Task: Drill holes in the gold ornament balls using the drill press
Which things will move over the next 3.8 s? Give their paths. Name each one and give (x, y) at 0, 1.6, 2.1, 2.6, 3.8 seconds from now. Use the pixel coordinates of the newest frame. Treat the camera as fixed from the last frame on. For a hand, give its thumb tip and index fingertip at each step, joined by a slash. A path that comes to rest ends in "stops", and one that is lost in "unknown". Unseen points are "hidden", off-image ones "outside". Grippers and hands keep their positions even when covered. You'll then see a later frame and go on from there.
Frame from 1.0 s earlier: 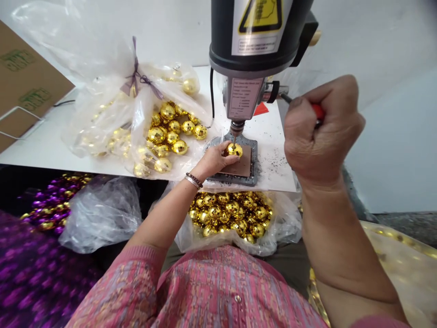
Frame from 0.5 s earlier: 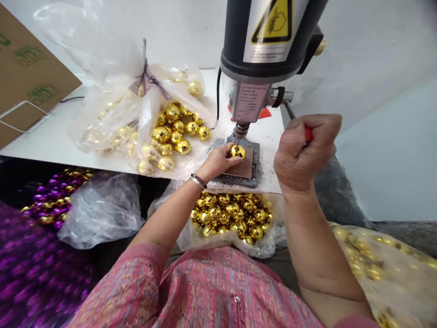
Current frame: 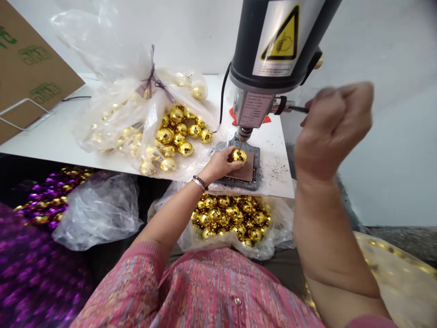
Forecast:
drill press lever with red handle: (304, 109) hidden hidden (314, 78) (297, 132)
gold ornament ball: hidden (227, 153) (234, 154) (237, 156) (239, 156)
left hand: (241, 164)/(239, 153) (231, 156)/(229, 146) (237, 162)/(236, 155) (239, 167)/(239, 148) (239, 167)/(240, 151)

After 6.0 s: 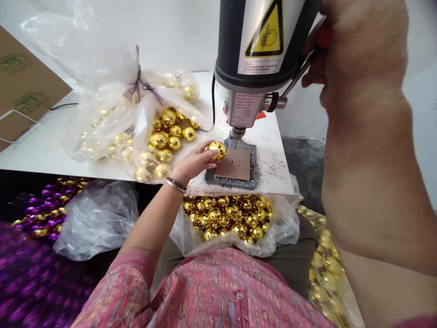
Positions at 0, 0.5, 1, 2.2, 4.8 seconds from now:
drill press lever with red handle: (305, 67) (304, 66) hidden (290, 126) hidden
gold ornament ball: (217, 150) (227, 153) (234, 156) (235, 156) hidden
left hand: (219, 150)/(219, 142) (231, 160)/(229, 154) (232, 166)/(234, 148) (235, 167)/(236, 151) (228, 151)/(225, 152)
right hand: outside/(320, 29) (317, 3)/(306, 43) unknown

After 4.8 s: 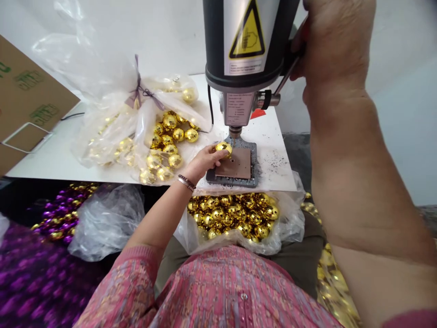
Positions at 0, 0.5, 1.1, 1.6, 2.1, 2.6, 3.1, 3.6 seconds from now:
drill press lever with red handle: hidden hidden (292, 85) (289, 115) (286, 121) (292, 89) (294, 90) (289, 92)
gold ornament ball: (223, 150) (230, 152) (234, 154) (234, 154) (235, 155) (233, 157) hidden hidden
left hand: (227, 151)/(225, 151) (234, 159)/(231, 149) (236, 164)/(233, 147) (237, 165)/(233, 146) (238, 165)/(236, 149) (236, 168)/(234, 152) (235, 184)/(237, 166) (184, 165)/(179, 163)

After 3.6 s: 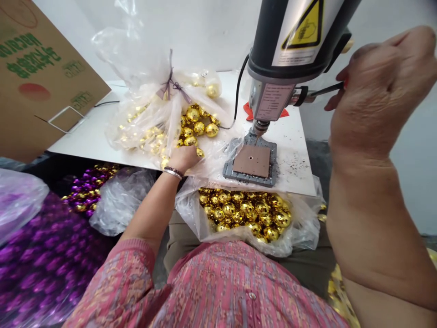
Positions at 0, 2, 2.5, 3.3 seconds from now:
drill press lever with red handle: (329, 89) hidden (328, 111) (310, 126)
gold ornament ball: (198, 154) (254, 152) stops
left hand: (202, 158)/(197, 155) (256, 163)/(257, 147) (256, 163)/(255, 143) (257, 164)/(256, 146)

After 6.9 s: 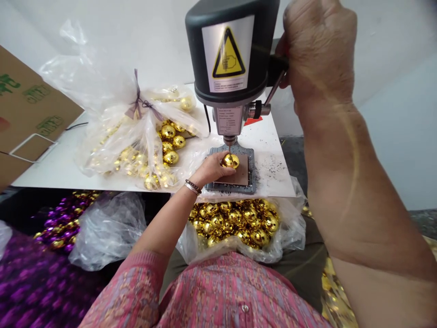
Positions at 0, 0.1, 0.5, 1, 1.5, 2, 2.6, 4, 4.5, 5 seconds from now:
drill press lever with red handle: hidden hidden (284, 115) (278, 130) (269, 137) (279, 100) (277, 107) hidden hidden (280, 88)
gold ornament ball: (231, 162) (231, 162) (232, 162) (233, 162) (233, 162) (229, 188) hidden hidden hidden hidden
gold ornament ball: hidden hidden hidden hidden hidden hidden (173, 156) (219, 159) (227, 161) (232, 161)
left hand: (235, 171)/(234, 159) (236, 171)/(235, 159) (235, 172)/(236, 159) (235, 172)/(235, 158) (235, 172)/(235, 157) (229, 200)/(233, 177) (176, 161)/(173, 156) (224, 158)/(221, 158) (232, 168)/(228, 155) (235, 171)/(233, 152)

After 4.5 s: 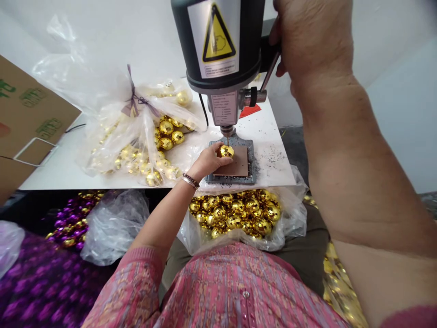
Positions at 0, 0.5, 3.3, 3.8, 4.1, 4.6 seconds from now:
drill press lever with red handle: hidden (275, 71) (270, 95) (269, 96) stops
gold ornament ball: hidden hidden (161, 170) (161, 170) (161, 170) (183, 161)
left hand: (231, 159)/(227, 147) (235, 163)/(231, 144) (125, 172)/(132, 169) (169, 181)/(154, 169) (163, 180)/(154, 167) (185, 171)/(188, 157)

